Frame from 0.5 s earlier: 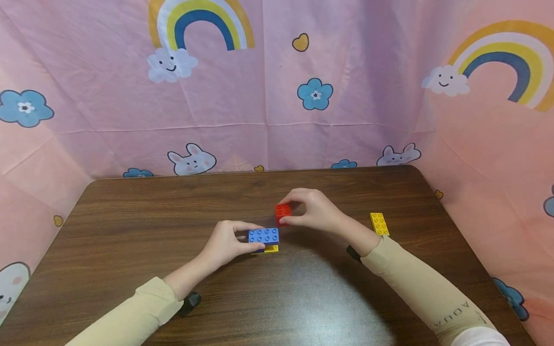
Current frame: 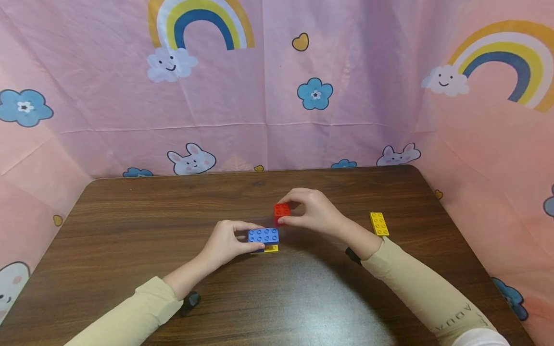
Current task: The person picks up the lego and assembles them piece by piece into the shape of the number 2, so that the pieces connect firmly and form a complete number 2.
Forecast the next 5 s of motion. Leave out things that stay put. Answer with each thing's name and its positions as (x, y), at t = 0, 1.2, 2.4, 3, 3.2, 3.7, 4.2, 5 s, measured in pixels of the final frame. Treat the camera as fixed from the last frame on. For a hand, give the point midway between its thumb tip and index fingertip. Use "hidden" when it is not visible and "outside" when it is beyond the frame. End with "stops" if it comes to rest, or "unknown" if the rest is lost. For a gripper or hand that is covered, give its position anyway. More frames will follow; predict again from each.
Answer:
red square lego brick: (281, 212) (272, 226) stops
right hand: (270, 214) (260, 228) (260, 231) stops

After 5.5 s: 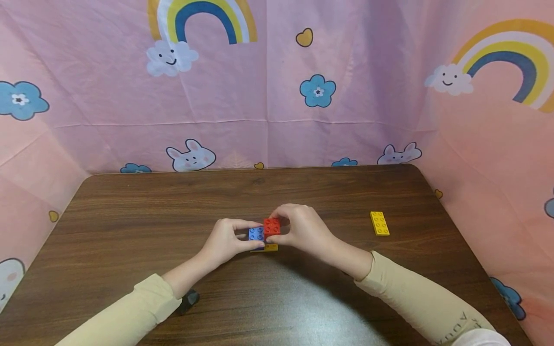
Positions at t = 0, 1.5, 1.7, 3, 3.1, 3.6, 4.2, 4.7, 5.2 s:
right hand: (260, 231) (263, 229) (264, 230) (265, 229) (265, 229) (266, 229) (282, 219) (304, 208) (329, 200)

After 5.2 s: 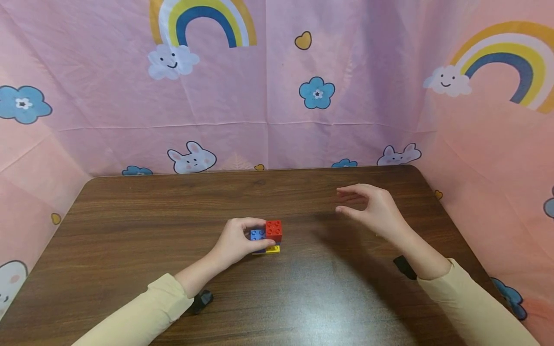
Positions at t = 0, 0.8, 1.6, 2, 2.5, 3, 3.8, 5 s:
right hand: (328, 201) (354, 195) (367, 207) (372, 211) (374, 216) (375, 218) (369, 225) (368, 229)

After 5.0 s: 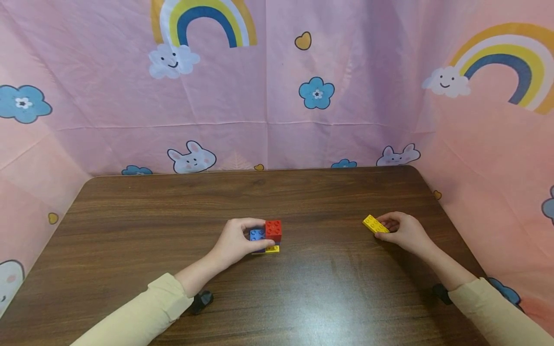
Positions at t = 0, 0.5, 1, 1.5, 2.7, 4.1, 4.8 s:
flat yellow lego plate: (376, 226) (374, 223) (368, 218) (358, 216) (326, 213) (294, 215) (278, 216)
right hand: (368, 229) (366, 226) (360, 221) (350, 218) (319, 216) (287, 218) (271, 219)

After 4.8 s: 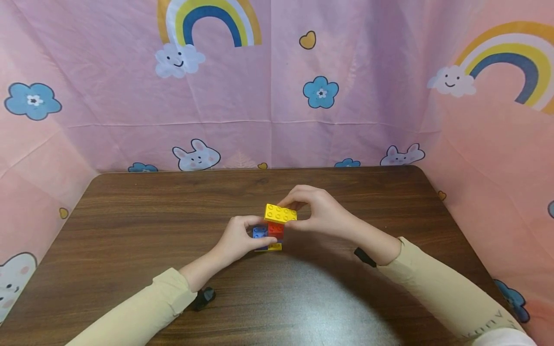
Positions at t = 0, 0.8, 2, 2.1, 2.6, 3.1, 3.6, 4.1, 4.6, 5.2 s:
flat yellow lego plate: (280, 213) (269, 220) stops
blue and yellow lego stack: (263, 235) (263, 236) (263, 238) (263, 238) (267, 247) stops
right hand: (274, 217) (261, 222) (261, 226) stops

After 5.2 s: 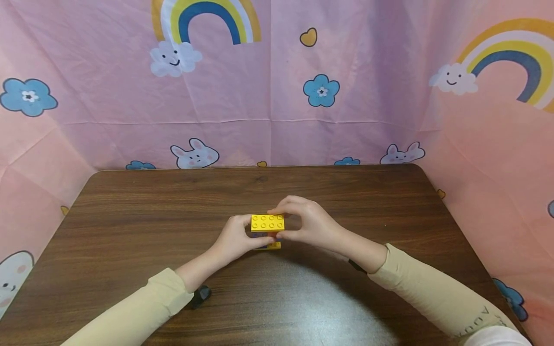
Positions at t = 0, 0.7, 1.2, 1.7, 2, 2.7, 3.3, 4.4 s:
red square lego brick: (272, 234) (273, 235) (270, 237) (270, 237) (270, 236) (274, 226) (279, 218) (281, 211)
flat yellow lego plate: (267, 223) (266, 223) (262, 225) (263, 225) (262, 224) (266, 213) (272, 205) (274, 200)
blue and yellow lego stack: (268, 246) (264, 240) (261, 242) (261, 243) (261, 242) (264, 240) (269, 240) (271, 234)
left hand: (264, 232) (256, 234) (247, 235) (242, 236) (243, 236) (246, 233) (251, 231) (254, 225)
right hand: (264, 226) (269, 229) (268, 234) (266, 236) (266, 235) (271, 228) (276, 224) (278, 219)

